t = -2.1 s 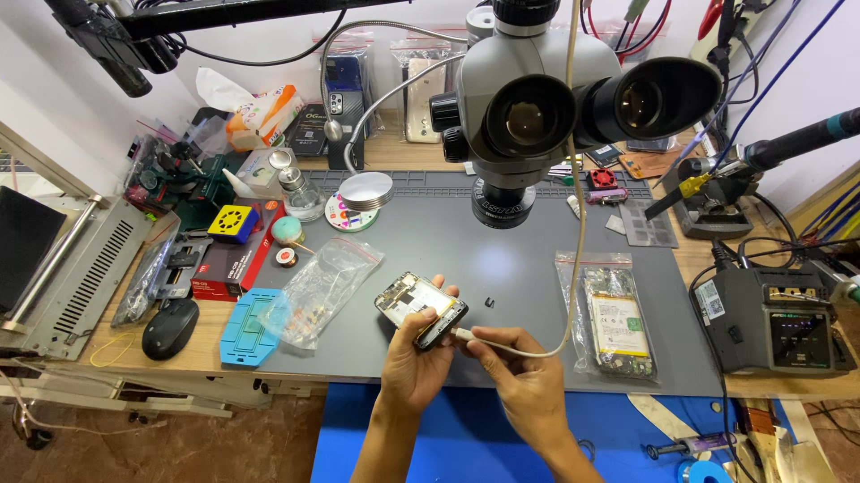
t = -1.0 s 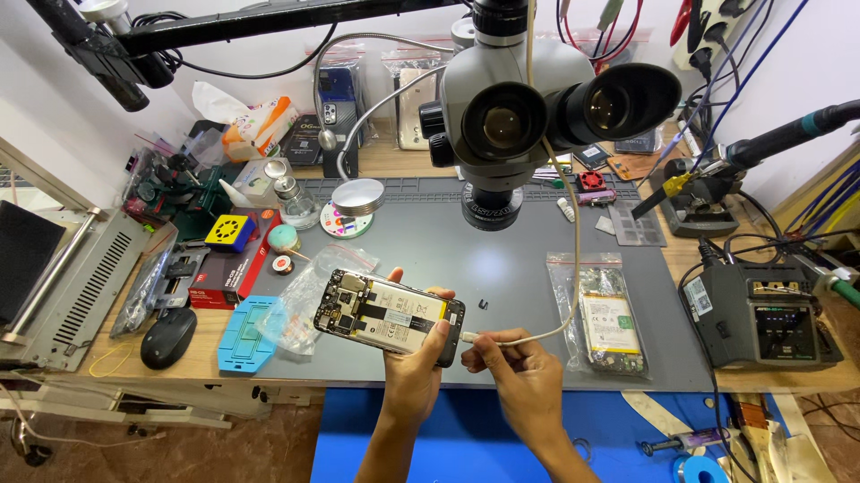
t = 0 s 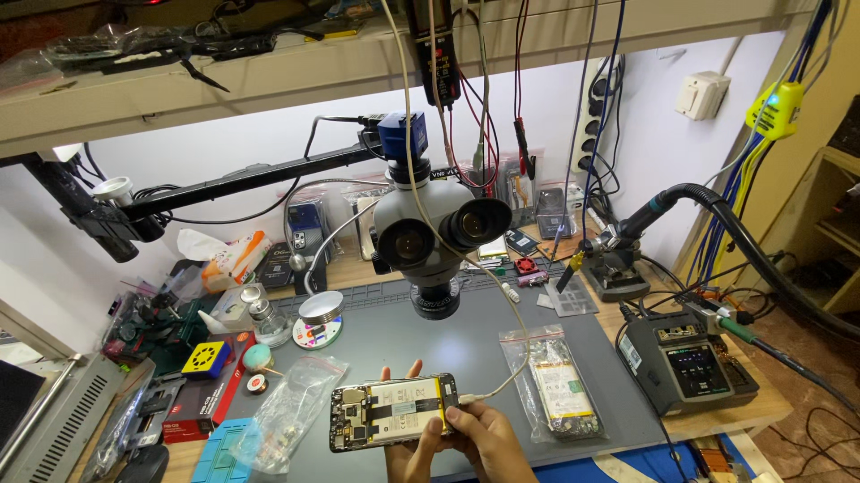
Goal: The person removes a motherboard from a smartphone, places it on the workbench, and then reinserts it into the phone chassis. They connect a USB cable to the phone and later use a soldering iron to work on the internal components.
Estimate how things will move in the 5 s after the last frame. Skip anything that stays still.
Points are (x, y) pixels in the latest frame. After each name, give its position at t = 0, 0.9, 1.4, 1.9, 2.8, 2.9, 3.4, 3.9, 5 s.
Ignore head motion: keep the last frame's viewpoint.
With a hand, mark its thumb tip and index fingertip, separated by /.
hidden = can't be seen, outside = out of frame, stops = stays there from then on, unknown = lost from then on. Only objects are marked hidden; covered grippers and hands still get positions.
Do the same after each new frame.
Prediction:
opened smartphone: (394, 411) (430, 403) (434, 404) (442, 406) (457, 409) (459, 412) (458, 408) (456, 407) (440, 387)
white USB cable: (443, 241) (450, 246) (449, 245) (447, 244) (463, 245) (465, 247) (461, 248) (455, 243) (465, 255)
left hand: (435, 417)/(386, 370) (429, 426)/(406, 382) (430, 421)/(415, 385) (432, 432)/(414, 390) (432, 454)/(405, 410) (435, 457)/(408, 416) (440, 458)/(422, 427) (439, 454)/(421, 425) (408, 422)/(412, 409)
right hand: (449, 409)/(435, 402) (485, 403)/(462, 384) (476, 405)/(477, 362) (484, 403)/(483, 358) (504, 410)/(494, 352) (505, 408)/(494, 353) (504, 399)/(491, 351) (498, 389)/(487, 352) (466, 371)/(483, 365)

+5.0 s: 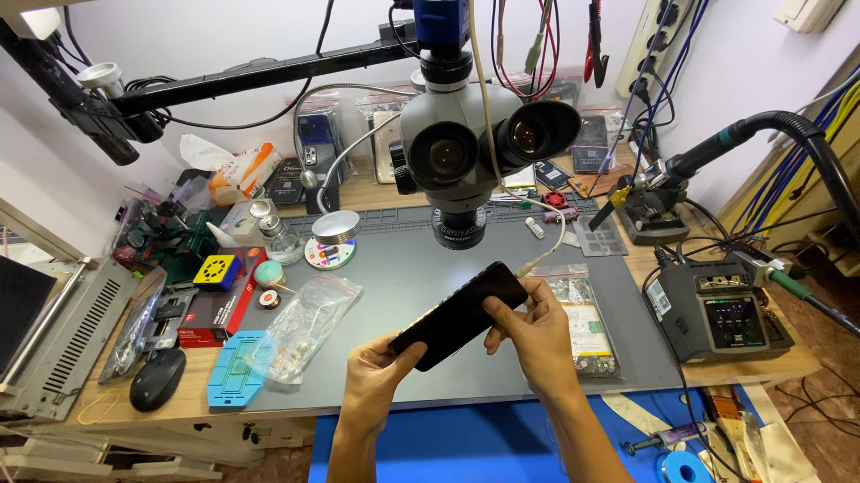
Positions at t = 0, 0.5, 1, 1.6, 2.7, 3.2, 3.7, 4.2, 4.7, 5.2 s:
white USB cable: (497, 177) (497, 175) (495, 178) (495, 178) (493, 176) (495, 176) (496, 177) (493, 177) (473, 172) (453, 153)
left hand: (421, 347)/(426, 334) (420, 344)/(424, 326) (424, 343)/(424, 326) (421, 343)/(423, 333) (422, 345)/(423, 332) (418, 344)/(420, 335) (418, 345)/(419, 336) (419, 346)/(419, 334) (434, 354)/(442, 344) (441, 351)/(442, 338)
right hand: (488, 302)/(505, 296) (488, 303)/(503, 293) (487, 302)/(506, 299) (482, 304)/(502, 300) (481, 305)/(501, 302) (488, 301)/(496, 301) (490, 300)/(497, 300) (490, 301)/(497, 298) (513, 289)/(504, 264) (500, 299)/(494, 273)

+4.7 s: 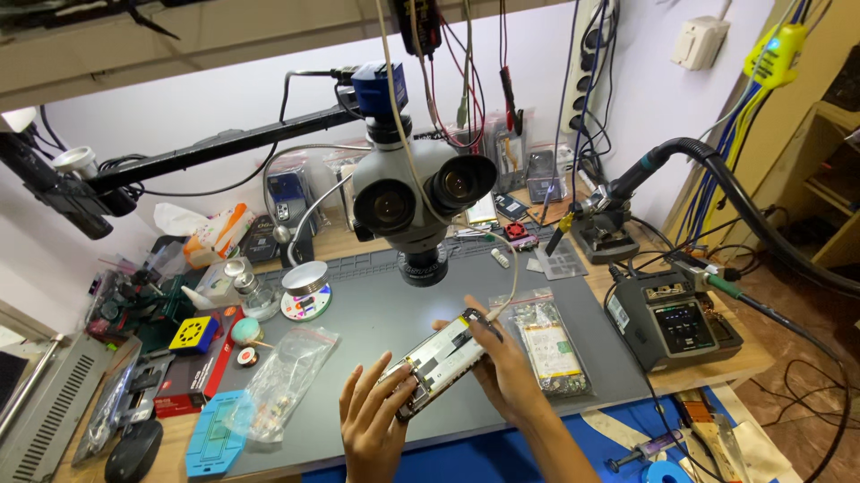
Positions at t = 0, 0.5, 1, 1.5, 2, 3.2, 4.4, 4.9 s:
opened smartphone: (437, 362) (442, 357) (447, 348) (437, 358) (437, 358) (389, 378) (381, 372) (466, 379)
white USB cable: (433, 215) (417, 197) (432, 210) (437, 213) (436, 213) (428, 206) (442, 183) (442, 183)
left hand: (409, 392)/(414, 381) (416, 389)/(414, 375) (363, 376)/(393, 345) (394, 355)/(402, 346) (394, 356)/(404, 346) (389, 374)/(382, 348) (385, 374)/(385, 354) (469, 369)/(479, 351)
right hand: (475, 320)/(468, 297) (466, 331)/(460, 307) (477, 338)/(473, 311) (467, 352)/(468, 322) (468, 352)/(467, 323) (461, 379)/(456, 356) (505, 395)/(504, 375) (801, 398)/(767, 382)

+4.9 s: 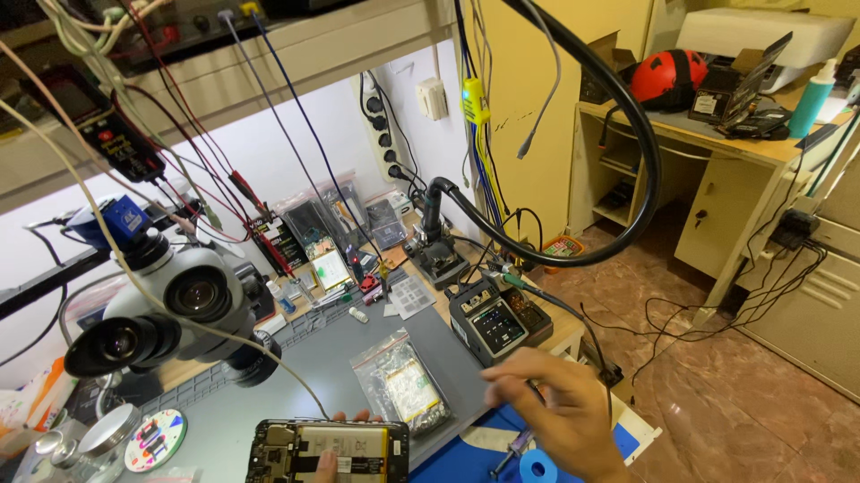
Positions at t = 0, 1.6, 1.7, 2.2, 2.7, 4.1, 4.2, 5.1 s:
opened smartphone: (329, 453) (374, 400) (369, 405) (384, 361) (392, 338) (364, 342) stops
black USB cable: hidden hidden (537, 96) (470, 208) (491, 176) (493, 179) (493, 181) (492, 159)
left hand: (326, 444)/(340, 418) (373, 392)/(366, 361) (367, 397)/(360, 364) (374, 351)/(388, 327) (383, 328)/(398, 310) (365, 338)/(354, 310) (367, 339)/(355, 310) (354, 343)/(339, 322)

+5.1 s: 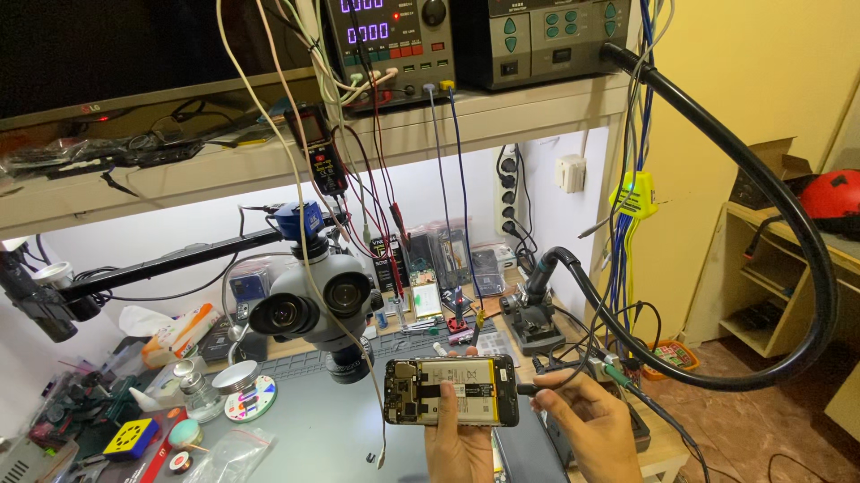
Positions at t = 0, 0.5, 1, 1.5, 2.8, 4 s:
black USB cable: (623, 248) (616, 241) (614, 244) (611, 245) (604, 251) (605, 250)
left hand: (445, 384)/(434, 359) (451, 388)/(440, 360) (451, 392)/(445, 364) (444, 394)/(439, 365) (434, 397)/(431, 366) (428, 400)/(438, 367)
right hand: (542, 390)/(538, 380) (543, 395)/(540, 387) (543, 397)/(539, 386) (544, 396)/(536, 378) (522, 411)/(518, 404) (521, 404)/(515, 390)

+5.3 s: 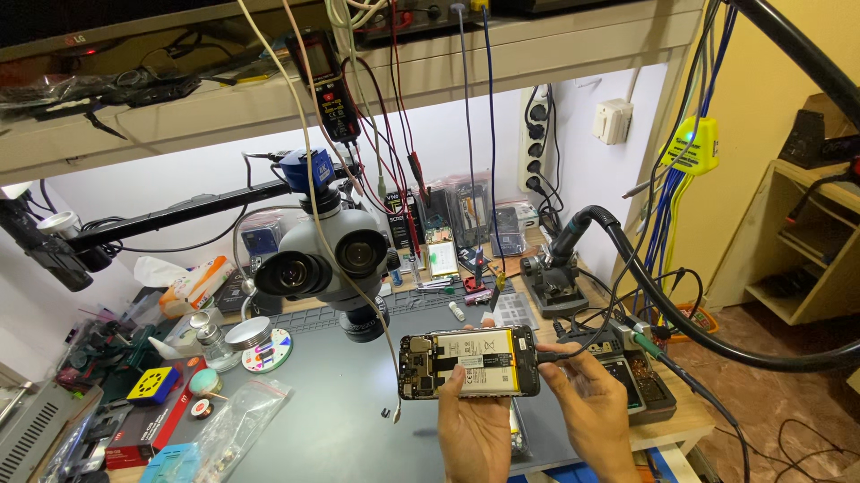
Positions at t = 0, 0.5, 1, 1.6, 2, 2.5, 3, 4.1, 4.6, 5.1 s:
opened smartphone: (469, 364) (473, 366) (466, 371) (466, 379) (475, 389) (484, 374) (485, 356) (487, 362) (504, 395) (568, 348)
black USB cable: (650, 201) (646, 209) (627, 209) (673, 238) outside (693, 179) stops
yellow power boot cable hub with blue and yellow leads: (691, 146) (691, 146) (691, 146) (691, 146) (691, 146) (691, 146) (691, 146) hidden (829, 148) (650, 160)
left hand: (457, 369)/(464, 334) (462, 373)/(463, 339) (458, 375)/(464, 343) (461, 383)/(464, 349) (471, 392)/(475, 357) (488, 377)/(483, 344) (491, 360)/(487, 329) (491, 371)/(490, 334) (505, 375)/(501, 344) (575, 336)/(582, 305)
right hand: (544, 367)/(540, 345) (548, 362)/(543, 351) (539, 365)/(534, 357) (651, 419)/(631, 379) outside outside (730, 122)/(712, 106) unknown

